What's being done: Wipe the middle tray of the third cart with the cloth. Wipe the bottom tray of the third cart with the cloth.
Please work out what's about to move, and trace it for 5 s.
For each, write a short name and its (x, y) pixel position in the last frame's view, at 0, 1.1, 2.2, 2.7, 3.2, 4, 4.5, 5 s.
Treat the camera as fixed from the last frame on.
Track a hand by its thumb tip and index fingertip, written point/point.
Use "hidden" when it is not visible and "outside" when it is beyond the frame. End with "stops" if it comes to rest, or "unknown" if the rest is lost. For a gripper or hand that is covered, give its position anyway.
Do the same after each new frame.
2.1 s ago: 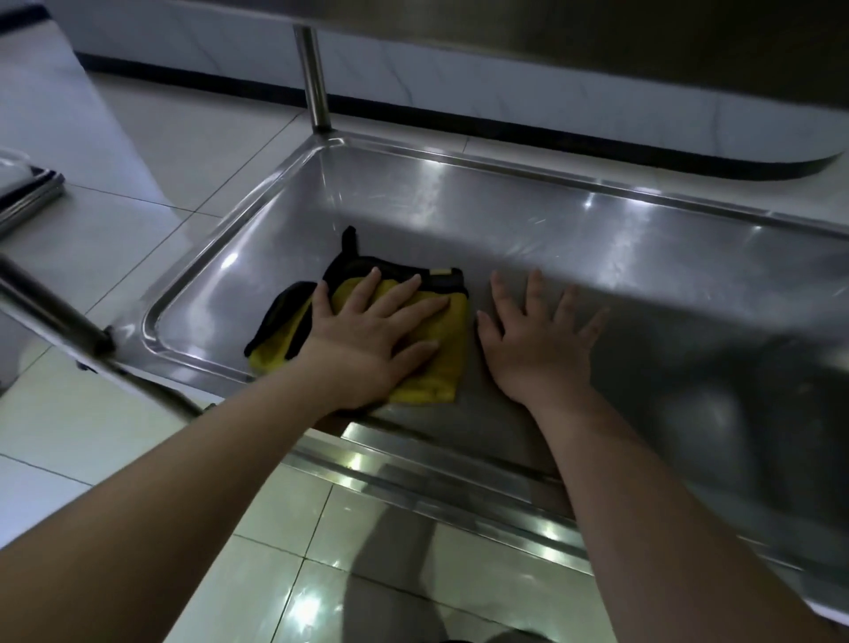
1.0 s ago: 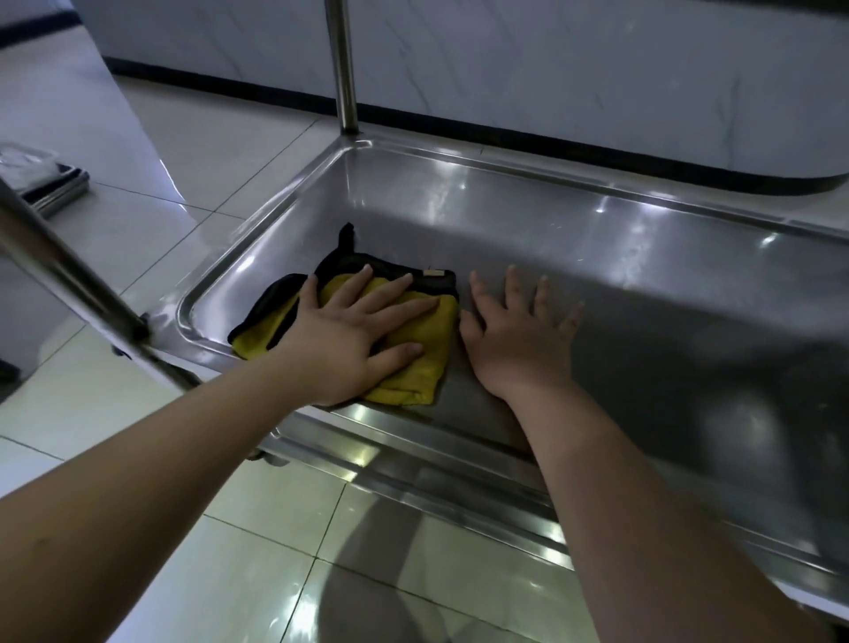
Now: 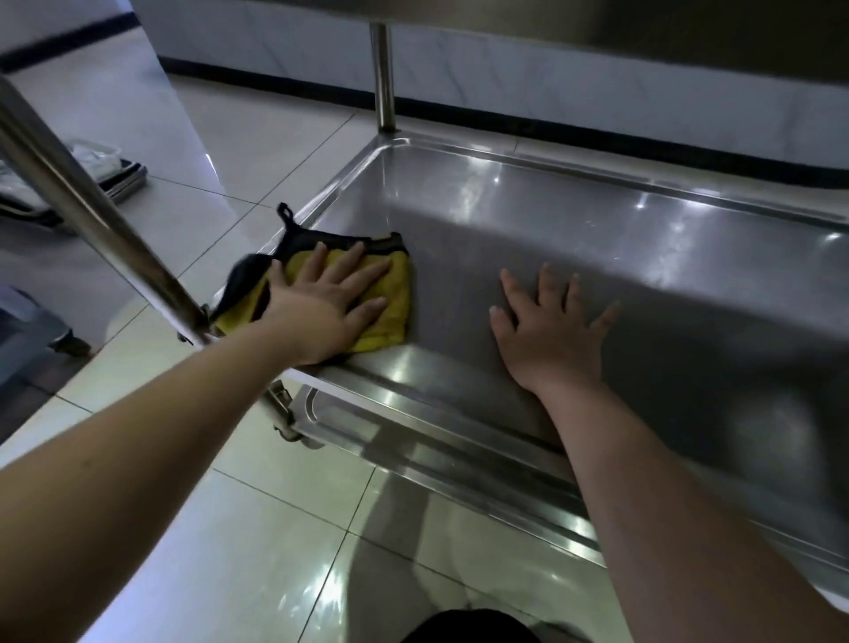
yellow cloth with black trim: (329, 292) (447, 243) (431, 218) (407, 285) (623, 379) (658, 356) outside outside
left hand: (381, 293)/(385, 255) (500, 247)/(497, 212) (486, 221)/(472, 195) (464, 291)/(460, 251) (665, 376)/(667, 329) (620, 380)/(613, 367) outside outside
right hand: (498, 304)/(506, 269) (697, 332)/(692, 298) (637, 338)/(673, 290) (631, 346)/(671, 299) (725, 355)/(718, 340) (730, 413)/(713, 394) outside outside

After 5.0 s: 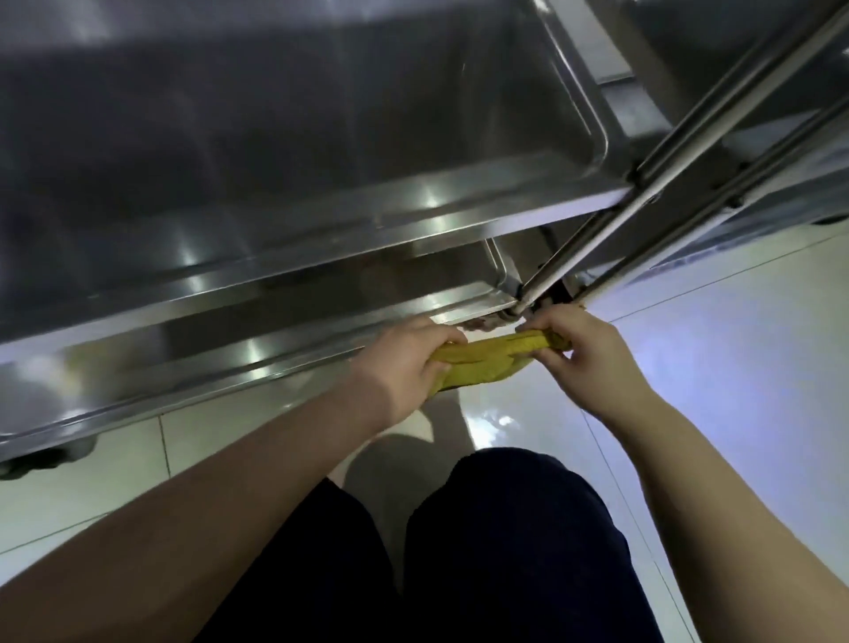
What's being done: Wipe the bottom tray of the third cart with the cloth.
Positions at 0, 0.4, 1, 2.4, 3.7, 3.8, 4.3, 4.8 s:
yellow cloth with black trim: (488, 358) (430, 270) (425, 283) (438, 200) (359, 301) (350, 306) (322, 238) (303, 315)
left hand: (444, 355)/(464, 330) (411, 296)/(421, 282) (355, 266)/(347, 239) (330, 265)/(318, 237) (310, 257)/(298, 232) (318, 262)/(305, 231) (348, 238)/(335, 210) (331, 325)/(320, 292)
right hand: (532, 351)/(521, 333) (478, 299)/(467, 280) (403, 296)/(407, 258) (411, 204)/(421, 177) (327, 312)/(327, 277) (353, 285)/(350, 253) (376, 294)/(373, 259) (376, 295)/(373, 263)

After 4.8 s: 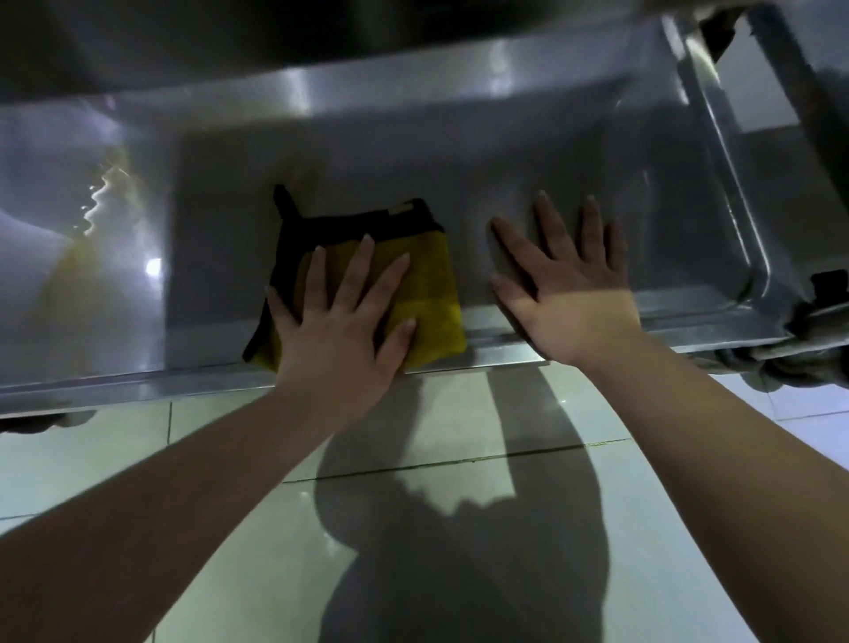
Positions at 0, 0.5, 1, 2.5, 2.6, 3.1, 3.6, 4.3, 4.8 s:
yellow cloth with black trim: (365, 289) (350, 224) (347, 227) (237, 305) (235, 308) (222, 192) (181, 314) (169, 221) (128, 326)
left hand: (409, 316)/(401, 255) (394, 229)/(384, 179) (394, 240)/(385, 185) (280, 323)/(276, 263) (277, 324)/(274, 263) (259, 190)/(248, 147) (222, 330)/(221, 273) (208, 223)/(203, 177) (167, 339)/(168, 282)
right hand: (496, 276)/(500, 218) (453, 275)/(460, 213) (454, 270)/(461, 209) (381, 268)/(390, 208) (357, 269)/(361, 216) (315, 275)/(316, 220) (315, 275)/(318, 219) (320, 277)/(320, 223) (241, 278)/(235, 229)

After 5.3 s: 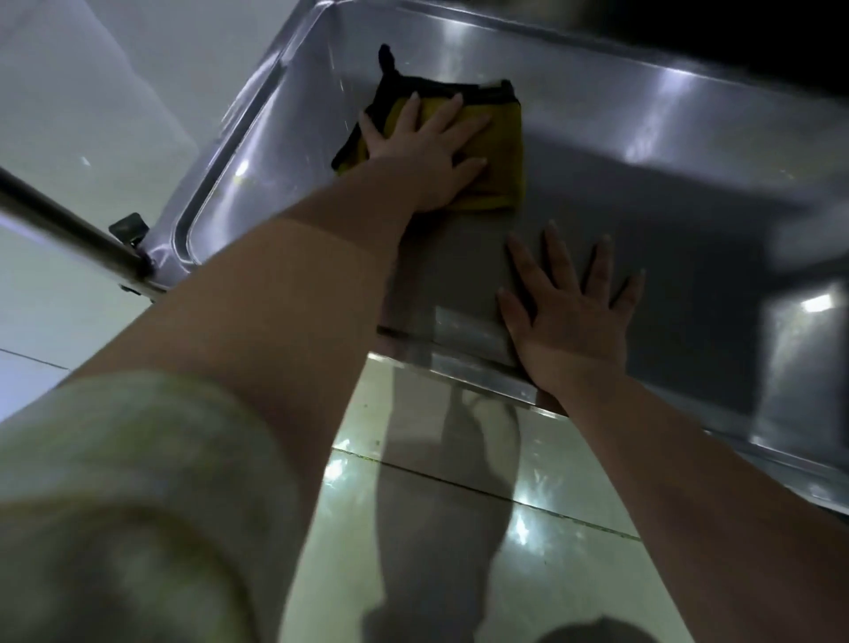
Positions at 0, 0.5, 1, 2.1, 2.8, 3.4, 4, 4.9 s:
yellow cloth with black trim: (440, 146) (353, 261) (379, 180) (296, 249) (283, 214) (336, 135) (301, 246) (743, 363)
left hand: (481, 161)/(473, 123) (392, 289)/(402, 229) (423, 198)/(427, 149) (332, 269)/(346, 214) (320, 230)/(328, 178) (381, 146)/(373, 107) (349, 266)/(347, 209) (733, 345)/(748, 293)
right hand: (504, 289)/(516, 235) (504, 286)/(521, 231) (498, 276)/(512, 225) (454, 265)/(473, 212) (456, 262)/(474, 210) (455, 259)/(475, 207) (509, 296)/(511, 241) (789, 339)/(803, 286)

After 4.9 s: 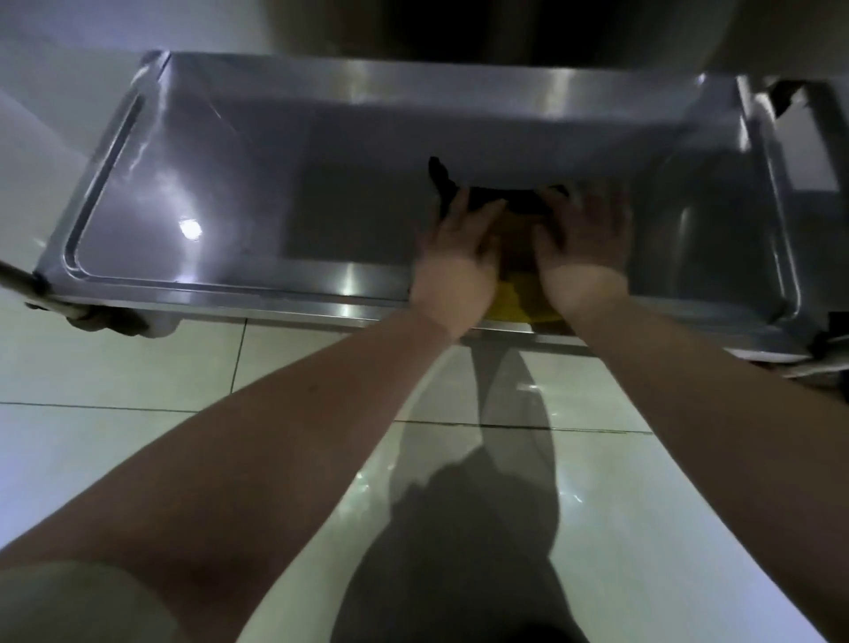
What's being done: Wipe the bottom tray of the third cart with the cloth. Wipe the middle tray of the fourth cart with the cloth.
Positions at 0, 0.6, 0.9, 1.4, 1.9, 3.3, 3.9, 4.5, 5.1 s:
yellow cloth with black trim: (515, 255) (694, 240) (497, 259) (721, 270) (483, 285) hidden hidden hidden hidden
left hand: (490, 240)/(499, 200) (425, 254)/(424, 209) (411, 260)/(414, 208) (422, 253)/(424, 208) (410, 251)/(414, 204) unknown
right hand: (538, 228)/(545, 186) (648, 234)/(681, 200) (446, 277)/(454, 228) (664, 263)/(695, 223) (465, 345)/(463, 265) unknown

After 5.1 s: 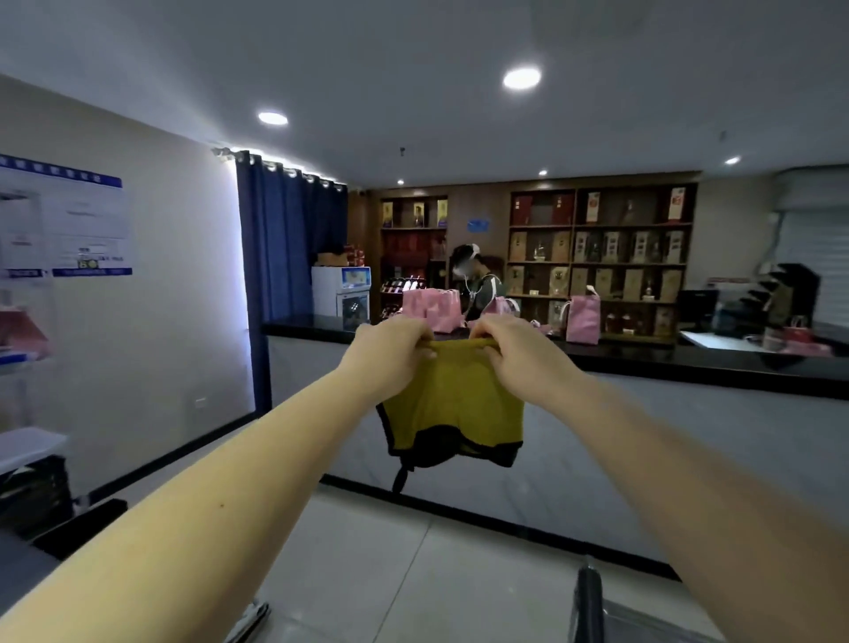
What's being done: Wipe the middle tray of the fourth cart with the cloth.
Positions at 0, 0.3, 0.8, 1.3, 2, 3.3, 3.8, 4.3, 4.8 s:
yellow cloth with black trim: (451, 400) (481, 366) (512, 376) (585, 386) (731, 417) outside outside outside outside
left hand: (431, 345)/(430, 340) (469, 330)/(468, 326) (505, 355)/(507, 354) (584, 363)/(588, 365) (738, 399)/(743, 402) outside outside outside outside
right hand: (479, 344)/(470, 343) (505, 331)/(498, 328) (534, 357)/(527, 354) (607, 371)/(601, 369) (759, 419)/(757, 413) outside outside outside outside

